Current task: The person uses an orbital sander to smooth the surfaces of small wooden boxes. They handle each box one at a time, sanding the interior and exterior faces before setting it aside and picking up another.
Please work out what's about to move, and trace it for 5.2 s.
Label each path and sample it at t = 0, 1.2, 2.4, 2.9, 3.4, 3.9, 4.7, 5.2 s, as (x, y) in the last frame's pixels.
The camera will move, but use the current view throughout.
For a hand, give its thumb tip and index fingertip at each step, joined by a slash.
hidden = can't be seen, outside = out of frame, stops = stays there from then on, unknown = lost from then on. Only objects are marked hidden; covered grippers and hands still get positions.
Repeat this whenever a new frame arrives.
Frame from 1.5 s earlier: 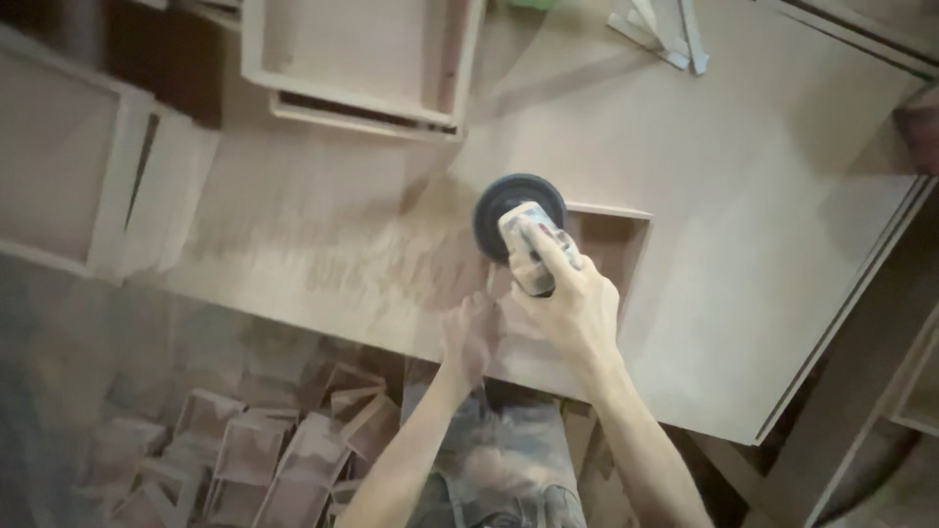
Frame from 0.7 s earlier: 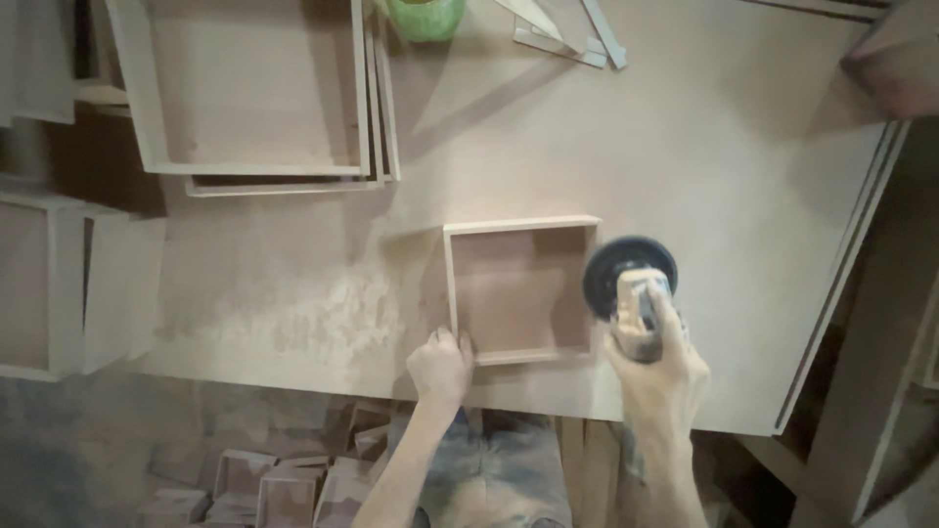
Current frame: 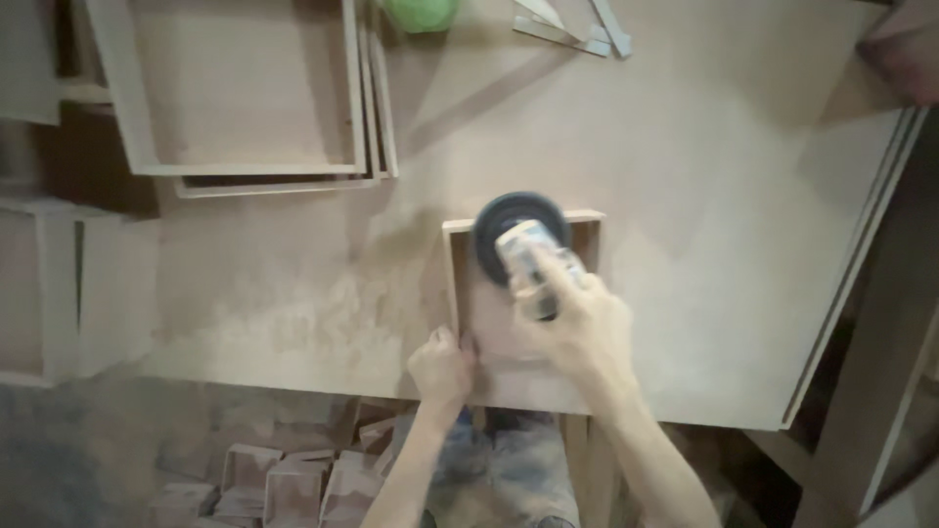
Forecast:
handheld sander with black disc: (531, 264) (608, 392) (495, 329) (570, 376) (520, 380) (664, 384) (633, 305) (595, 420)
small square wooden box: (524, 287) (515, 258) (548, 251) (550, 240) (533, 238) (545, 258) (533, 258) (543, 261)
left hand: (468, 333)/(452, 339) (449, 253)/(445, 234) (558, 179)/(565, 166) (560, 167)/(571, 163) (540, 156)/(537, 160) (543, 187)/(537, 180) (516, 188)/(526, 182) (517, 183)/(526, 170)
right hand: (522, 300)/(535, 243) (577, 413)/(622, 373) (476, 367)/(497, 316) (540, 394)/(583, 367) (498, 416)/(523, 372) (627, 389)/(688, 372) (595, 328)/(653, 283) (560, 428)/(614, 413)

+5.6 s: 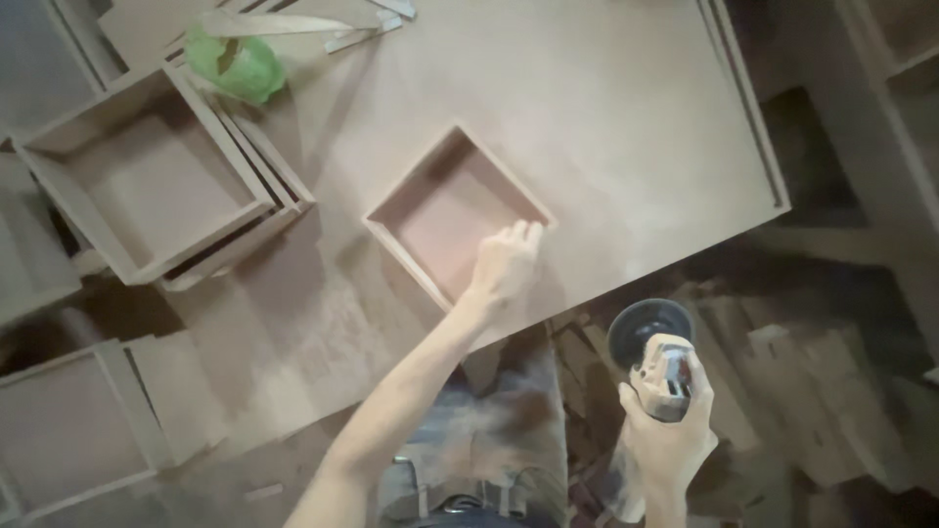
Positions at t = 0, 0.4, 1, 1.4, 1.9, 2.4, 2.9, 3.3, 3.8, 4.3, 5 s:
handheld sander with black disc: (660, 375) (633, 363) (486, 281) (397, 236) (525, 214) (563, 333) (424, 285) (484, 345) (615, 281) (533, 201) (585, 295)
small square wooden box: (458, 223) (436, 183) (477, 236) (465, 247) (470, 246) (471, 230) (486, 233) (486, 224) (493, 219) (494, 235) (490, 236)
left hand: (535, 250)/(539, 239) (416, 254)/(418, 247) (433, 304)/(422, 314) (423, 316)/(415, 328) (425, 313)/(420, 329) (426, 283)/(419, 292) (443, 181)/(448, 179) (433, 178)/(434, 182) (440, 178)/(436, 178) (447, 195)/(456, 183) (436, 193)/(445, 182)
right hand: (624, 383)/(692, 355) (600, 376)/(663, 341) (482, 315)/(484, 257) (405, 275)/(389, 217) (516, 247)/(529, 185) (539, 353)/(577, 309) (425, 326)/(418, 271) (480, 388)/(478, 336) (604, 313)/(625, 264) (515, 238)/(537, 175) (566, 328)/(591, 280)

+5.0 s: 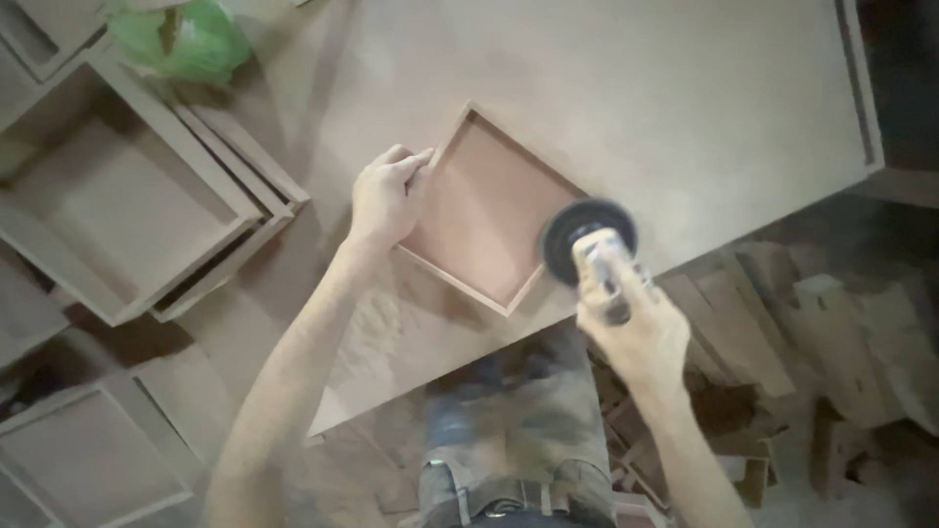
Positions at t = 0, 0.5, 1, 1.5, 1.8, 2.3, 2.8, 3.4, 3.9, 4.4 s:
handheld sander with black disc: (602, 270) (583, 297) (758, 313) (783, 274) (798, 256) (782, 257) (721, 295) (714, 377) (779, 362) (791, 299)
small square wooden box: (490, 208) (488, 205) (470, 200) hidden hidden hidden hidden hidden hidden hidden
small square wooden box: (109, 191) (109, 191) (109, 191) (109, 191) (109, 191) (109, 191) (109, 191) (197, 188) (174, 176) (516, 308)
left hand: (424, 166)/(434, 151) (419, 151)/(432, 133) (512, 261)/(509, 257) unknown
right hand: (582, 307)/(608, 253) (575, 328)/(587, 286) (723, 324)/(812, 295) (772, 294)/(817, 263) (777, 280)/(829, 256) (803, 266)/(800, 229) (737, 308)/(720, 281) (706, 397)/(702, 359) (772, 382)/(752, 350) (777, 327)/(802, 256)

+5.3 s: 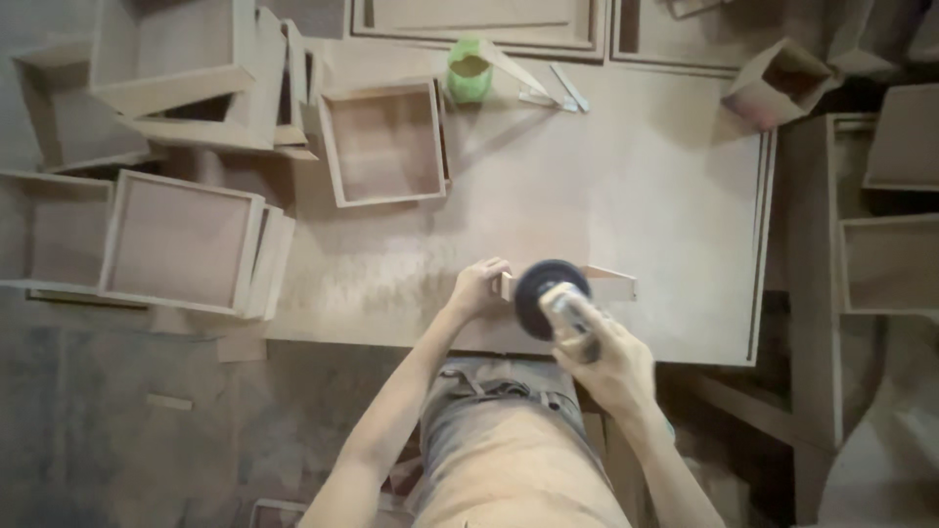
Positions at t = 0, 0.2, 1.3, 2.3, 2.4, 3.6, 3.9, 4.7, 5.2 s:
handheld sander with black disc: (566, 315) (540, 314) (649, 304) (620, 319) (656, 319) (687, 375) (687, 364) (525, 271) (523, 277)
small square wooden box: (569, 287) (569, 291) (567, 268) (567, 280) (566, 280) (529, 275) (548, 276) (541, 265) (538, 259)
left hand: (507, 295)/(504, 280) (510, 284)/(515, 272) (507, 276)/(506, 268) (510, 281)/(506, 275) (512, 282)/(505, 275) (539, 285)/(546, 262) (489, 294)/(501, 256) (478, 262)/(487, 247) (481, 262)/(483, 248)
right hand: (557, 352)/(572, 296) (540, 351)/(544, 295) (628, 333)/(665, 283) (604, 344)/(637, 301) (628, 342)/(673, 301) (659, 380)/(708, 358) (659, 374)/(713, 346) (527, 302)/(526, 247) (518, 305)/(529, 258)

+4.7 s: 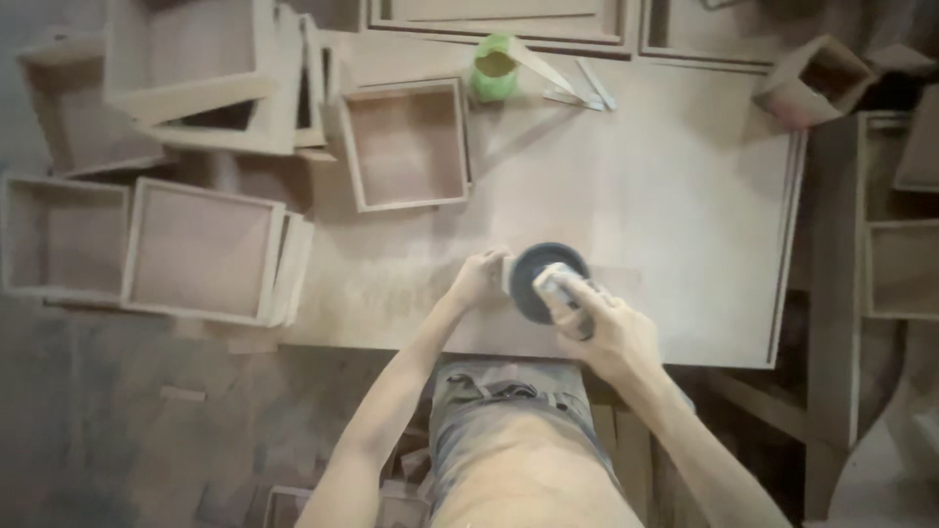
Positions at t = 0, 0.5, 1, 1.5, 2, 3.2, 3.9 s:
handheld sander with black disc: (562, 298) (560, 303) (761, 337) (705, 399) (606, 318) (608, 318) (645, 308)
small square wooden box: (572, 282) (563, 278) (568, 271) (544, 291) (562, 266) (562, 283) (554, 282)
left hand: (502, 273)/(512, 258) (506, 274)/(508, 260) (514, 267)/(515, 257) (526, 311)/(541, 271) (501, 274)/(504, 251) (505, 285)/(507, 268) (497, 279)/(504, 268)
right hand: (564, 330)/(563, 273) (554, 333)/(566, 284) (725, 355)/(787, 324) (677, 410)/(735, 387) (590, 353)/(617, 290) (594, 351)/(612, 291) (620, 337)/(652, 282)

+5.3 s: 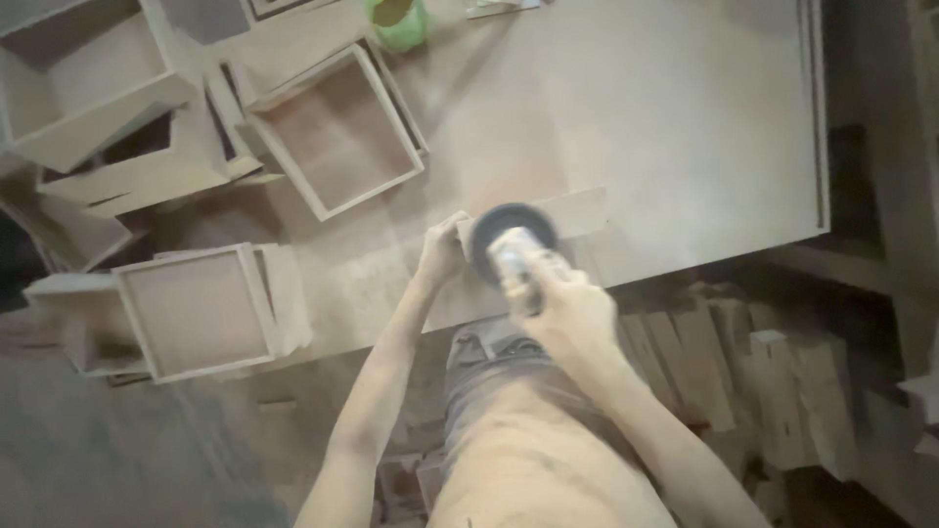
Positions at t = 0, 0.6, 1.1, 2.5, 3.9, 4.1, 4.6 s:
handheld sander with black disc: (521, 267) (734, 275) (721, 305) (773, 321) (596, 125) (634, 152) (620, 233)
small square wooden box: (534, 220) (522, 230) (512, 234) (500, 234) (552, 203) (549, 197) (544, 174)
left hand: (473, 235)/(475, 227) (471, 252)/(469, 240) (509, 256)/(508, 214) (517, 261)/(508, 248) (509, 247)/(500, 255) (508, 245)/(499, 254) (510, 126)/(500, 128)
right hand: (515, 298)/(518, 245) (702, 302)/(766, 248) (689, 318)/(754, 271) (741, 325)/(806, 287) (585, 156)/(599, 95) (619, 183)/(644, 126) (599, 256)/(635, 219)

